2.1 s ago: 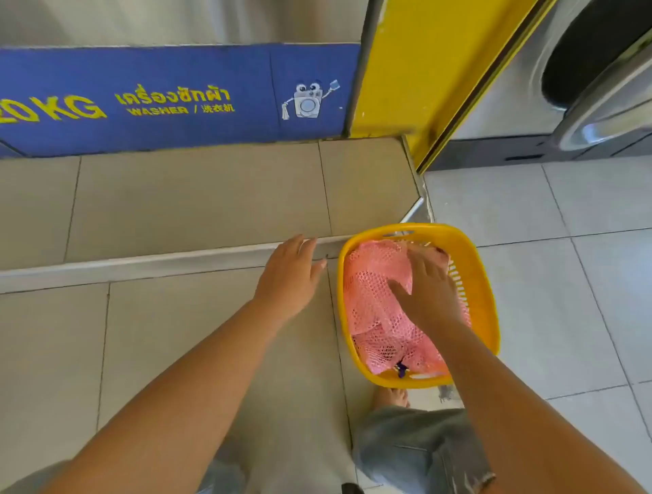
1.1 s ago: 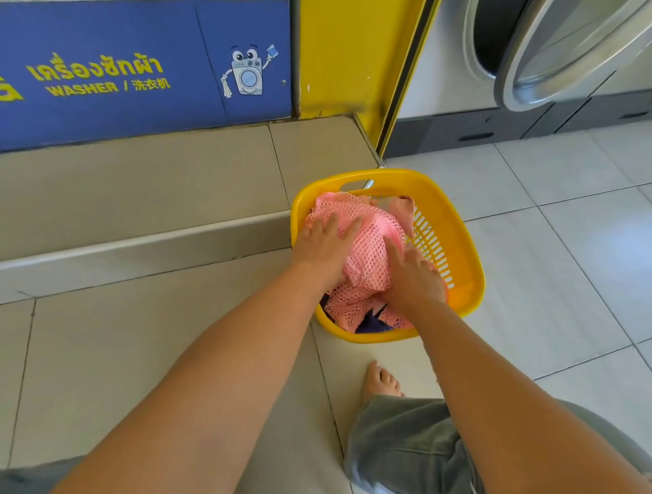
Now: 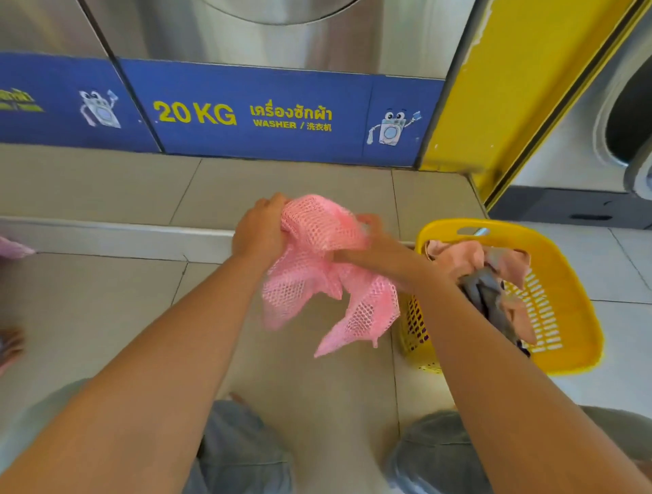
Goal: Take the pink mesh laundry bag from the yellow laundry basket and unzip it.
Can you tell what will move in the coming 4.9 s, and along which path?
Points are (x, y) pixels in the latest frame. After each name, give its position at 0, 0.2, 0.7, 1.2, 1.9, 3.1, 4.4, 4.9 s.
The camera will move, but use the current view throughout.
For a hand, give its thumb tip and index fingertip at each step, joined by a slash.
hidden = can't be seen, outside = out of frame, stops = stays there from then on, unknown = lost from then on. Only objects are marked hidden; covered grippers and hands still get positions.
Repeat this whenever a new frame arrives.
pink mesh laundry bag: (326, 270) (319, 286) (331, 298) (318, 299) (312, 299) (322, 303) (307, 297) (307, 325)
left hand: (289, 225)/(290, 207) (287, 239)/(288, 228) (322, 252)/(305, 261) (301, 253)/(304, 255) (285, 239)/(278, 238) (323, 271)/(304, 246) (274, 275)/(276, 285) (316, 273)/(325, 282)
right hand: (326, 256)/(354, 219) (339, 259)/(346, 271) (353, 257)/(355, 257) (347, 258)/(345, 257) (320, 293)/(322, 296) (340, 240)/(336, 242) (368, 249)/(377, 247) (325, 279)/(321, 282)

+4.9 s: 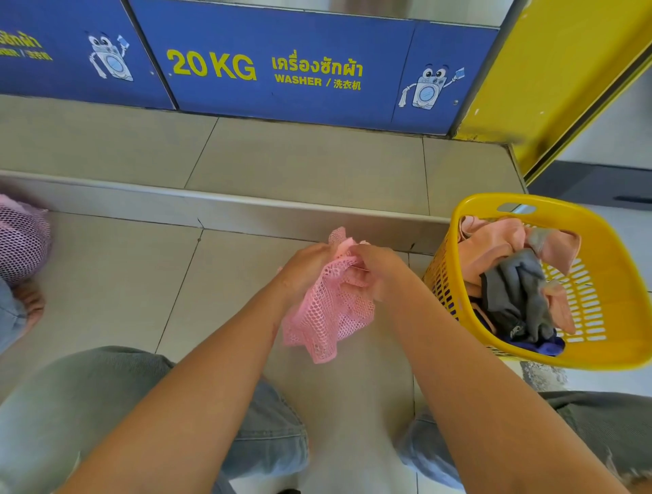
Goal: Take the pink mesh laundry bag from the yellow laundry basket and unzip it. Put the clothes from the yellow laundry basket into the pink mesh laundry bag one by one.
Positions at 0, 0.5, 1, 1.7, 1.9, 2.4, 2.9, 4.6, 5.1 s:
pink mesh laundry bag: (329, 300) (329, 294) (331, 300) (353, 231) (340, 265) (323, 276) (352, 186) (377, 266) (360, 258)
gray garment with green and black trim: (517, 295) (517, 295) (517, 295) (517, 295) (517, 295) (517, 295) (517, 295) hidden (432, 175)
left hand: (341, 246)/(351, 256) (274, 218)/(282, 224) (293, 239)/(298, 239) (307, 91)/(288, 123) (290, 209)/(291, 194) (267, 200)/(262, 190) (249, 108)/(244, 87) (348, 206)/(351, 203) (327, 183)/(326, 186)
right hand: (349, 253)/(345, 256) (396, 283)/(391, 277) (397, 290)/(394, 283) (438, 209)/(435, 200) (418, 249)/(420, 245) (407, 272)/(405, 277) (475, 169)/(457, 173) unknown

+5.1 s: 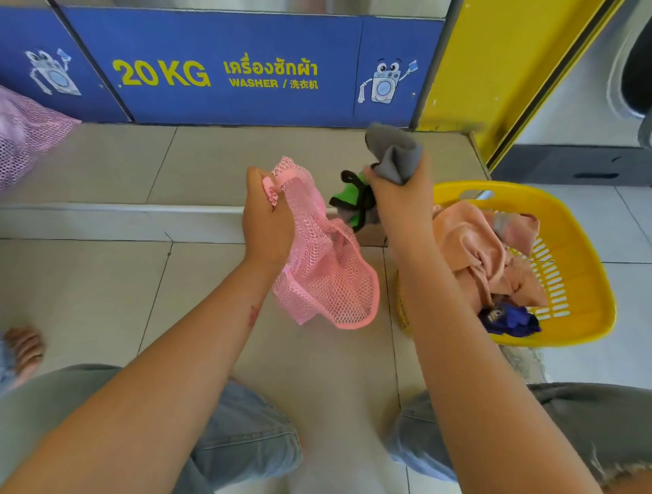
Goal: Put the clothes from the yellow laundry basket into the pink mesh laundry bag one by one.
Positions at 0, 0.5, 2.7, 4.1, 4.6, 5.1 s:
pink mesh laundry bag: (321, 260) (297, 248) (315, 276) (288, 296) (291, 285) (295, 265)
gray garment with green and black trim: (379, 171) (316, 289) (317, 324) stops
peach garment: (484, 255) (484, 255) (485, 155) (349, 231) (336, 260) (340, 272)
left hand: (282, 187)/(278, 191) (237, 179)/(234, 175) (282, 183)/(261, 208) (294, 168)/(272, 186) (307, 190)/(286, 208) (332, 168)/(302, 188)
right hand: (368, 170)/(383, 153) (330, 301)/(337, 266) (490, 134)/(514, 127) (361, 197)/(355, 184) (356, 235)/(368, 235) (346, 244)/(353, 228)

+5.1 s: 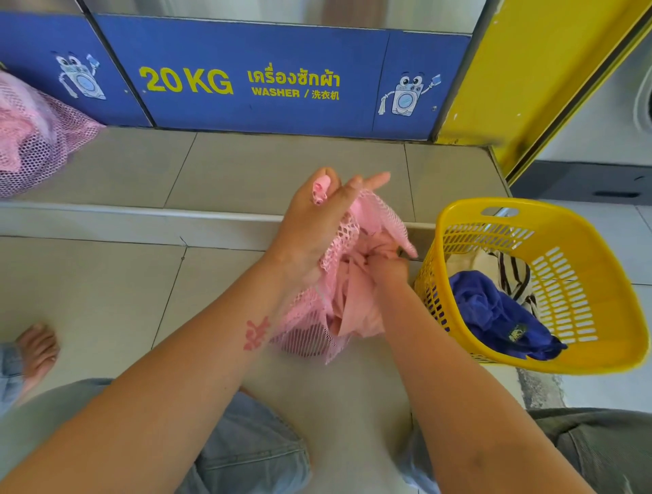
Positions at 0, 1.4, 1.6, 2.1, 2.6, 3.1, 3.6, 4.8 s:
pink mesh laundry bag: (321, 280) (323, 284) (320, 298) (319, 293) (328, 277) (354, 289) (375, 285) (342, 289)
peach garment: (357, 285) (333, 280) stops
blue garment: (499, 318) (499, 318) (499, 318) (499, 318) (499, 318) (499, 318) (473, 304) (451, 150)
left hand: (362, 183)/(332, 202) (270, 198)/(264, 216) (264, 204)/(255, 223) (260, 193)/(255, 209) (262, 172)/(253, 195) (305, 182)/(293, 205) (335, 184)/(330, 204) (281, 178)/(272, 202)
right hand: (364, 257)/(371, 240) (313, 290)/(310, 275) (363, 278)/(378, 265) (393, 268)/(390, 269) (414, 262)/(414, 259) (437, 223)/(460, 197) (446, 297)/(498, 276) (478, 143)/(493, 130)

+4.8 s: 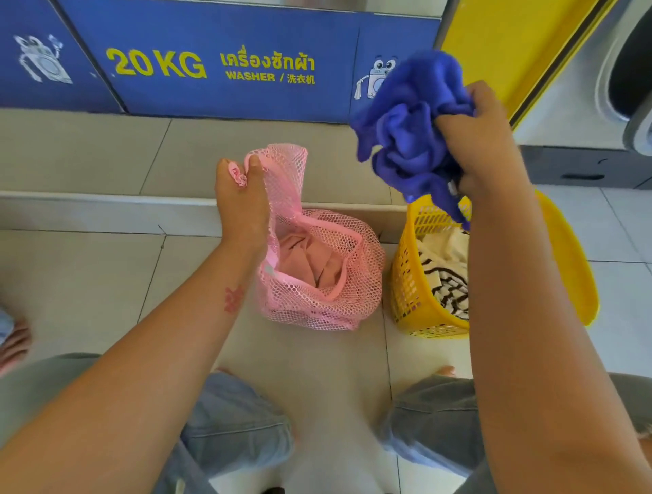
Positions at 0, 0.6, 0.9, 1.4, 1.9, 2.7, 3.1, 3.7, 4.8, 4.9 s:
pink mesh laundry bag: (316, 265) (306, 230) (302, 261) (344, 271) (356, 257) (343, 265) (325, 264) (320, 259) (307, 261) (308, 261)
blue garment: (416, 127) (305, 261) (311, 263) (311, 263) (311, 263) (311, 263) (311, 263) (311, 263) hidden hidden
bunch of black-and-cream and purple striped clothes: (448, 270) (448, 270) (448, 270) (448, 270) (457, 269) (479, 227) (482, 210) (389, 141) (374, 253) (374, 253)
left hand: (253, 157)/(244, 180) (259, 155)/(244, 183) (250, 165)/(241, 190) (295, 168)/(294, 189) (319, 164)/(320, 183) (291, 161)/(286, 182) (259, 159)/(254, 180) (249, 153)/(247, 177) (267, 154)/(266, 177) (268, 155)/(269, 174)
right hand: (439, 120)/(452, 106) (300, 289)/(297, 264) (296, 272)/(297, 235) (435, 224)/(470, 201) (413, 281)/(449, 241) (484, 178)/(498, 166) (493, 136)/(510, 120) (404, 97)/(416, 79) (395, 200)/(439, 174) (393, 217)/(425, 191)

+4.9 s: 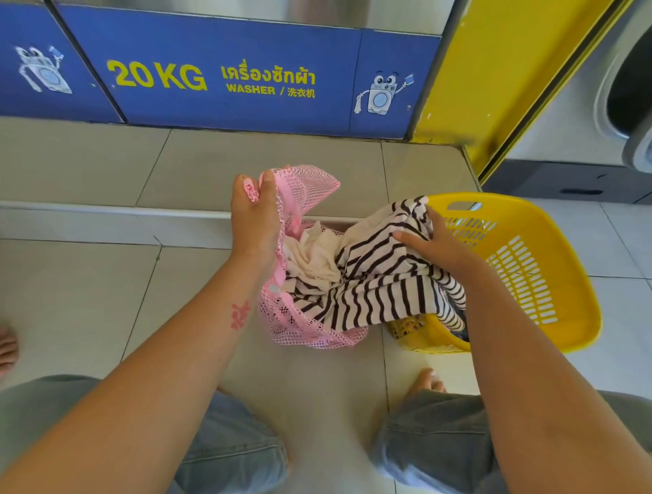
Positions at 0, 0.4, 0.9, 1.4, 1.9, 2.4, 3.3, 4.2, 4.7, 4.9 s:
pink mesh laundry bag: (304, 280) (303, 282) (295, 279) (285, 252) (281, 258) (293, 263) (290, 266) (289, 270) (280, 251) (280, 254)
bunch of black-and-cream and purple striped clothes: (372, 273) (367, 275) (337, 238) (330, 272) (304, 276) (274, 266) (281, 269) (258, 281) (276, 300) (270, 278)
left hand: (265, 172)/(265, 191) (264, 174)/(263, 195) (252, 167)/(251, 187) (264, 178)/(262, 200) (215, 173)/(216, 178) (240, 181)/(236, 199) (217, 180)/(223, 194) (248, 248)/(239, 241) (232, 187)/(254, 194) (202, 172)/(223, 163)
right hand: (392, 234)/(424, 207) (386, 268)/(411, 221) (343, 200)/(342, 163) (289, 278)/(289, 252) (311, 258)/(370, 243) (260, 241)/(268, 221) (295, 232)/(321, 225) (263, 252)/(265, 254) (259, 283)/(256, 277) (277, 265)/(275, 245)

